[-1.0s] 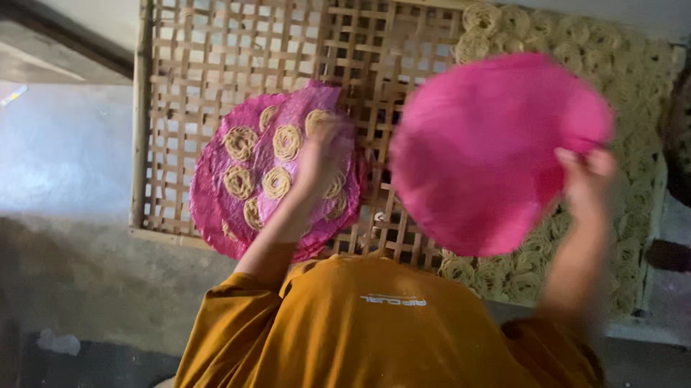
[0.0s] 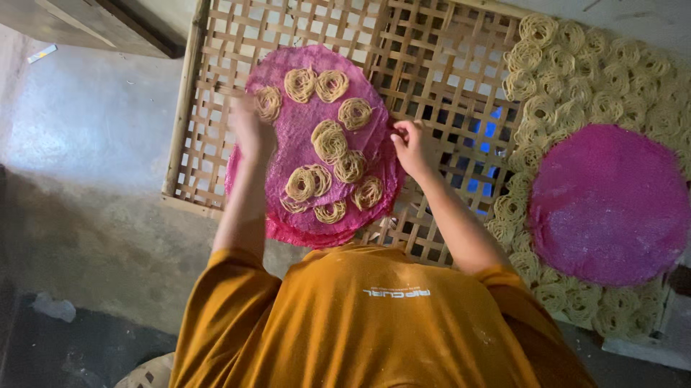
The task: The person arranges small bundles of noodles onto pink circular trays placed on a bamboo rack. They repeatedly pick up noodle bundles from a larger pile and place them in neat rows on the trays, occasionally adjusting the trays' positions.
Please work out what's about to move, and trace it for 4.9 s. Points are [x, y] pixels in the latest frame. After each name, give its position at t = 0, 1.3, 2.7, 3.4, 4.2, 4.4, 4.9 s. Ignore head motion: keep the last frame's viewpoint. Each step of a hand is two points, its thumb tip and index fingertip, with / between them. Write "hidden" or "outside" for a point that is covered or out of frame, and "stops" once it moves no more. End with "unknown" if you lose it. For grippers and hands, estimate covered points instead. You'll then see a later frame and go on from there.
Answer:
coiled noodle bundle: [331, 85] [512, 115] stops
coiled noodle bundle: [300, 84] [330, 94] [507, 144] stops
coiled noodle bundle: [354, 113] [354, 113] [369, 123] [497, 164] [501, 168] stops
coiled noodle bundle: [328, 141] [328, 141] [328, 141] [330, 143] [485, 187] [487, 186] [494, 191]
coiled noodle bundle: [349, 166] [349, 166] [349, 166] [349, 166] [349, 166] [353, 176] [454, 214]
left hand: [252, 106]/[249, 90] [329, 91]/[316, 73] [381, 121]/[376, 132] [321, 129]/[317, 122] [345, 174]/[340, 154] [354, 168]/[349, 166] [339, 196]/[338, 175]
right hand: [390, 134]/[395, 125] [512, 114]/[529, 99] [446, 152]/[441, 146] [495, 163]/[519, 142] [489, 190]/[499, 174] [493, 187]/[508, 171] [453, 213]/[457, 202]

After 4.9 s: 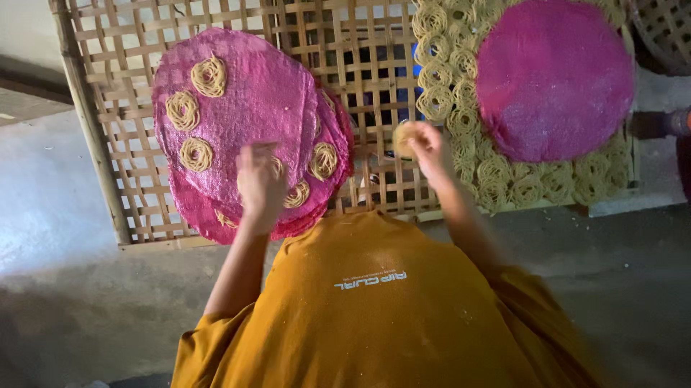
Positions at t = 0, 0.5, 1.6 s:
coiled noodle bundle: [408, 139] [429, 127] [437, 131]
coiled noodle bundle: [271, 170] [271, 166] [434, 154]
left hand: [288, 166]/[279, 146] [253, 176]/[244, 173] [278, 172]/[275, 176]
right hand: [407, 139]/[408, 127] [415, 131]/[422, 114] [435, 159]/[449, 148]

